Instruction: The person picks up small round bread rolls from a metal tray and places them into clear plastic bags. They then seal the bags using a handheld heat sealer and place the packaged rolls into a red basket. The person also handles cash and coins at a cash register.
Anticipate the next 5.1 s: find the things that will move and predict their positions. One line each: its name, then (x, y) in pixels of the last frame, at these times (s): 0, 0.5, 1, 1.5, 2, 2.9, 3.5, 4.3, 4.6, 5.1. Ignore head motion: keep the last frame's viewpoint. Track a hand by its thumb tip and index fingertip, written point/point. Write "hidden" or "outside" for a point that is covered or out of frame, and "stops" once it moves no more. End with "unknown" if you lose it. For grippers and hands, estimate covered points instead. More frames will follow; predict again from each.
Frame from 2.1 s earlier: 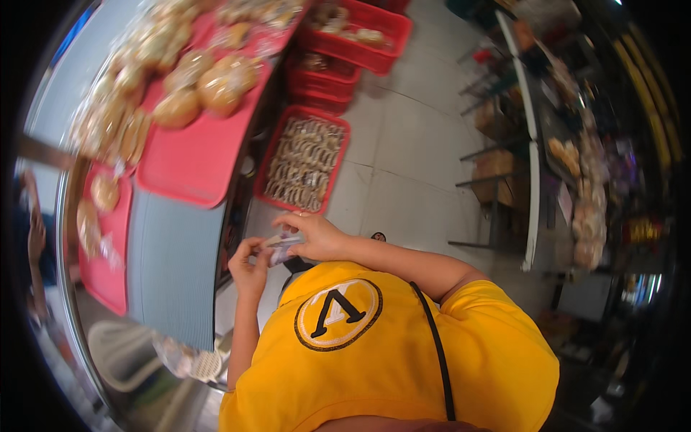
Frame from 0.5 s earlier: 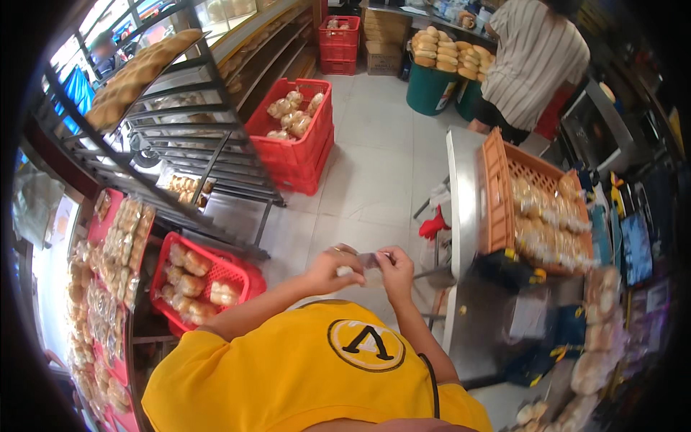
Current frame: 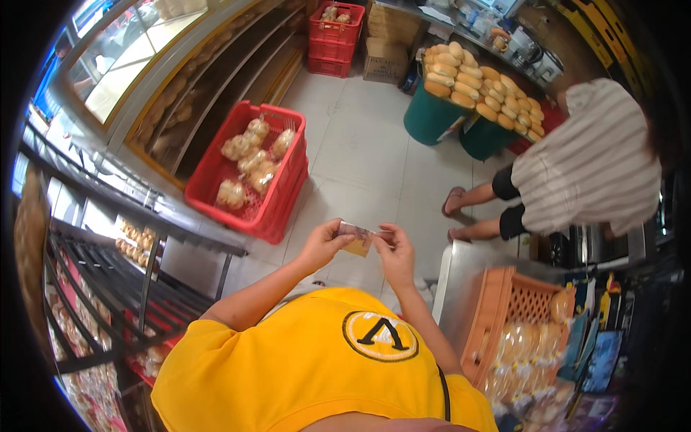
purple banknote: (355, 239) (362, 82) (366, 31) (364, 2) outside outside outside stops
left hand: (354, 238)/(354, 236) (353, 87)/(355, 88) (361, 36)/(362, 38) (359, 8)/(358, 5) outside outside outside outside outside outside
right hand: (379, 238)/(382, 229) (421, 97)/(423, 94) (402, 15)/(399, 9) (397, 1)/outside outside outside outside outside outside outside

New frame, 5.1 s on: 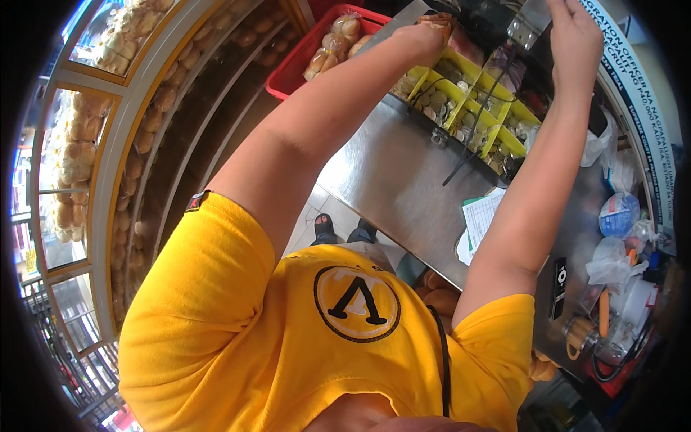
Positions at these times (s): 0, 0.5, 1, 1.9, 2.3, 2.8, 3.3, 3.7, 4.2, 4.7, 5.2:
black cash box lid: (518, 27) (520, 24) (506, 34) (519, 40) (480, 75) hidden hidden hidden hidden hidden hidden
small bunch of coins: hidden hidden (405, 31) (365, 107) (343, 154) hidden hidden hidden hidden (207, 422) (174, 411)
left hand: (426, 55)/(427, 52) (430, 55)/(431, 47) (405, 17)/(407, 20) (442, 43)/(446, 37) (334, 145)/(338, 147) (259, 331)/(261, 323) (235, 383)/(229, 379) (298, 398)/(300, 397) (241, 413)/(239, 411) (208, 423)/(208, 422) (169, 415)/(166, 415)
right hand: outside outside (542, 0)/(541, 11) (548, 11)/(546, 19) (508, 82)/(509, 80) (230, 181)/(219, 164) (158, 287)/(150, 281) (195, 386)/(194, 386) (186, 392)/(186, 391) (181, 405)/(181, 405) (170, 414)/(171, 414)

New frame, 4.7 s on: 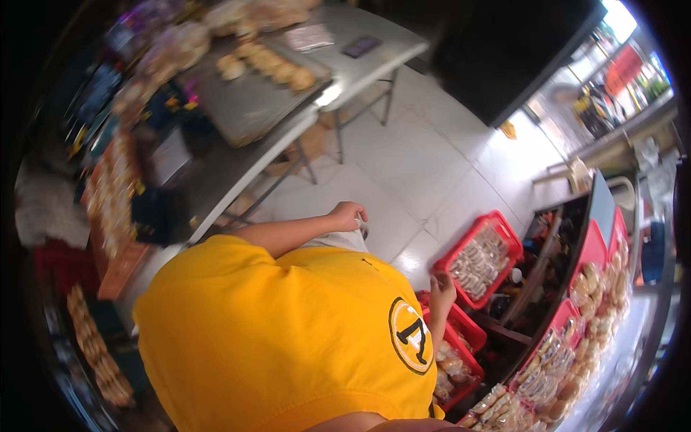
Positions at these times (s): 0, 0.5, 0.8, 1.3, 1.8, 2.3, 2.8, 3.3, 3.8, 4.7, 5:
small bunch of coins: (362, 227) (506, 200) (557, 188) (639, 197) hidden hidden hidden hidden hidden hidden hidden
metal-framed sliding window: hidden hidden hidden hidden hidden hidden hidden (671, 264) (672, 231) hidden hidden
left hand: (356, 227)/(362, 222) (529, 186)/(537, 185) (554, 177)/(561, 178) (571, 161)/(573, 162) (595, 189)/(599, 194) (594, 190)/(598, 194) (595, 190)/(599, 193) (594, 190)/(601, 192) (595, 191)/(600, 193) (570, 192)/(575, 199) (506, 147)/(504, 147)
right hand: (433, 277)/(436, 273) (526, 187)/(523, 184) (563, 189)/(561, 189) (641, 197)/(640, 197) (674, 216)/(674, 218) unknown

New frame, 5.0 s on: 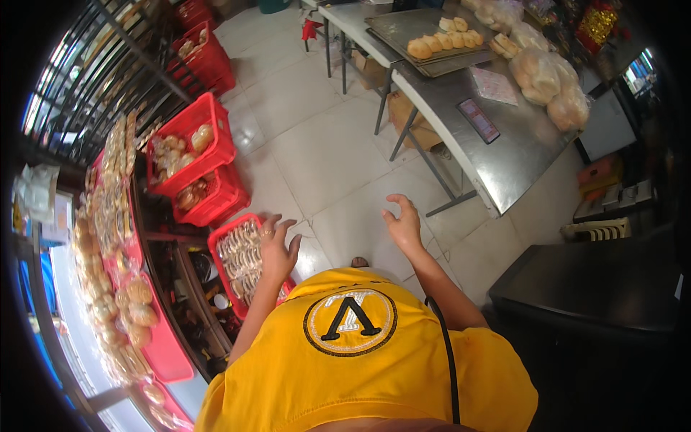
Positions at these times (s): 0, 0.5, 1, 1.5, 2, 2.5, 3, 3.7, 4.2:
pair of round bread rolls: (424, 46) (424, 46) (424, 46) (426, 46) (420, 33) (409, 19) stops
clear plastic bag: hidden hidden outside outside outside outside outside stops
left hand: (295, 237)/(290, 222) (396, 83)/(397, 67) (446, 46)/(449, 37) (441, 55)/(439, 42) (424, 46)/(434, 44) (425, 38)/(431, 35) (374, 7)/(376, 4) (377, 10)/(376, 9) (397, 4)/(399, 2)
right hand: (382, 214)/(388, 201) (424, 141)/(433, 133) (418, 79)/(429, 69) (413, 64)/(421, 61) (470, 84)/(473, 82) (471, 80)/(476, 75) (440, 28)/(442, 23) (365, 2)/outside (368, 5)/(368, 3)

